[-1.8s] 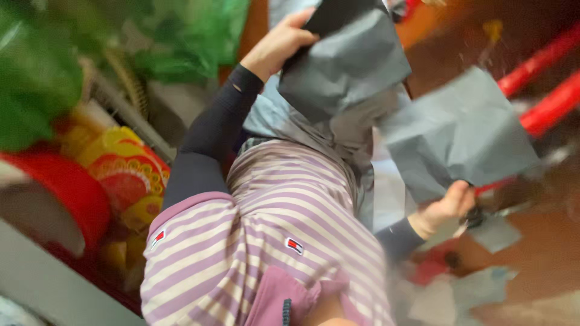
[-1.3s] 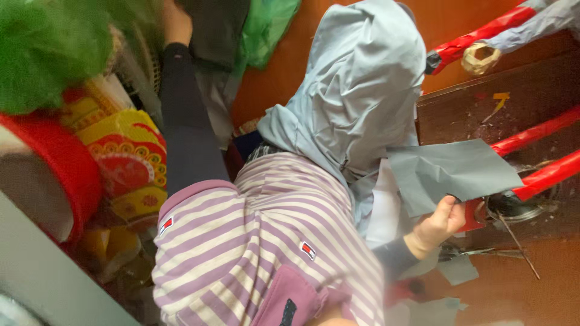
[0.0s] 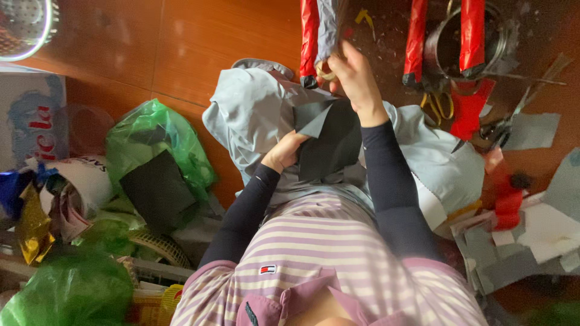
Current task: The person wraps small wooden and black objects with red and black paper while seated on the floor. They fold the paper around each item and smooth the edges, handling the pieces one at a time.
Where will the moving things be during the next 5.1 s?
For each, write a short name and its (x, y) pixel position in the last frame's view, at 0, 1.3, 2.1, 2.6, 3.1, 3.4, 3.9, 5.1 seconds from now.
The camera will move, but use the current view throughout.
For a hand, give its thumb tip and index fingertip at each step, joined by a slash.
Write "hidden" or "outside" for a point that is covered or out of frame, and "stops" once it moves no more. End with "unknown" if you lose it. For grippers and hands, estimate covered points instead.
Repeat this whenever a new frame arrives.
dark grey paper sheet: (328, 138) (335, 118) (330, 115) (323, 124) (344, 117) (358, 119) (351, 106) (312, 97)
dark grey paper sheet: hidden hidden hidden (319, 145) (218, 152) (193, 191) (163, 190) (163, 190)
grey paper horse figure with red legs: (331, 23) (301, 42) stops
left hand: (311, 133)/(319, 133) (312, 131)/(317, 114) (331, 119)/(332, 109) (302, 131)/(309, 127) (195, 161)/(189, 157) (166, 195)/(156, 193) (198, 147)/(194, 137) (281, 100)/(293, 100)
right hand: (330, 56)/(322, 51) (357, 110)/(366, 102) (334, 129)/(332, 118) (330, 128)/(322, 118) (356, 110)/(349, 102) (375, 107)/(372, 95) (354, 115)/(352, 101) (352, 90)/(360, 53)

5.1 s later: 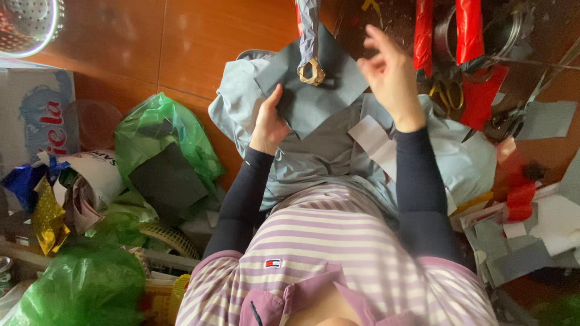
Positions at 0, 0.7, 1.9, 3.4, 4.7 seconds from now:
dark grey paper sheet: (313, 83) (293, 57) (345, 42) (325, 86) (332, 95)
grey paper horse figure with red legs: (309, 27) (309, 27) hidden (304, 24) outside
left hand: (280, 87)/(293, 87) (301, 77)/(298, 59) (333, 20)/(337, 18) (314, 76)/(310, 58) (266, 54)/(277, 49)
right hand: (353, 75)/(362, 34) (315, 56)/(324, 56) (373, 55)/(386, 33) (318, 81)/(319, 67) (359, 107)/(373, 98)

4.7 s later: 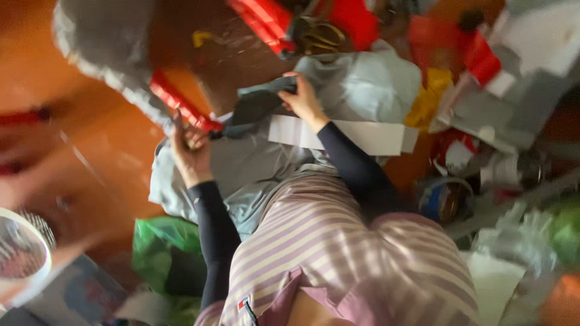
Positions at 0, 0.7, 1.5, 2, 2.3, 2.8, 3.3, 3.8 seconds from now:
dark grey paper sheet: (256, 104) (285, 72) stops
pale grey patterned paper sheet: (539, 41) (539, 41) (539, 41) (571, 42) (436, 2) (290, 128) (286, 125) (292, 115)
grey paper horse figure with red legs: (104, 41) outside stops
left hand: (173, 128)/(179, 116) (286, 153)/(291, 160) (293, 139)/(296, 152) (291, 140)/(293, 154) (308, 115)/(299, 100) (252, 137)/(268, 120) (259, 138)/(252, 126) (268, 142)/(261, 132)
right hand: (282, 95)/(286, 78) (391, 49)/(393, 48) (478, 5)/(489, 2) (507, 13)/(523, 3) (410, 74)/(412, 56) (330, 103)/(320, 89) (313, 109)/(308, 74) (318, 106)/(306, 87)

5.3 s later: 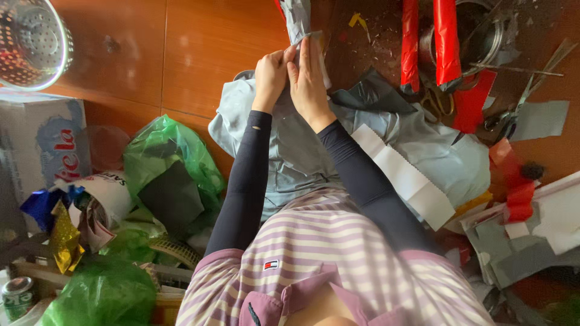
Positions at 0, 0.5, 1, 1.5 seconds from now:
pale grey patterned paper sheet: (301, 53) (300, 75) (305, 69) (304, 77)
grey paper horse figure with red legs: (295, 16) (295, 20) (299, 28) (299, 41)
left hand: (292, 47)/(288, 62) (286, 46)/(281, 45) (305, 74)/(314, 71) (306, 77)/(313, 66)
right hand: (290, 63)/(306, 38) (297, 48)/(312, 31) (310, 46)/(312, 52) (366, 94)/(364, 90)

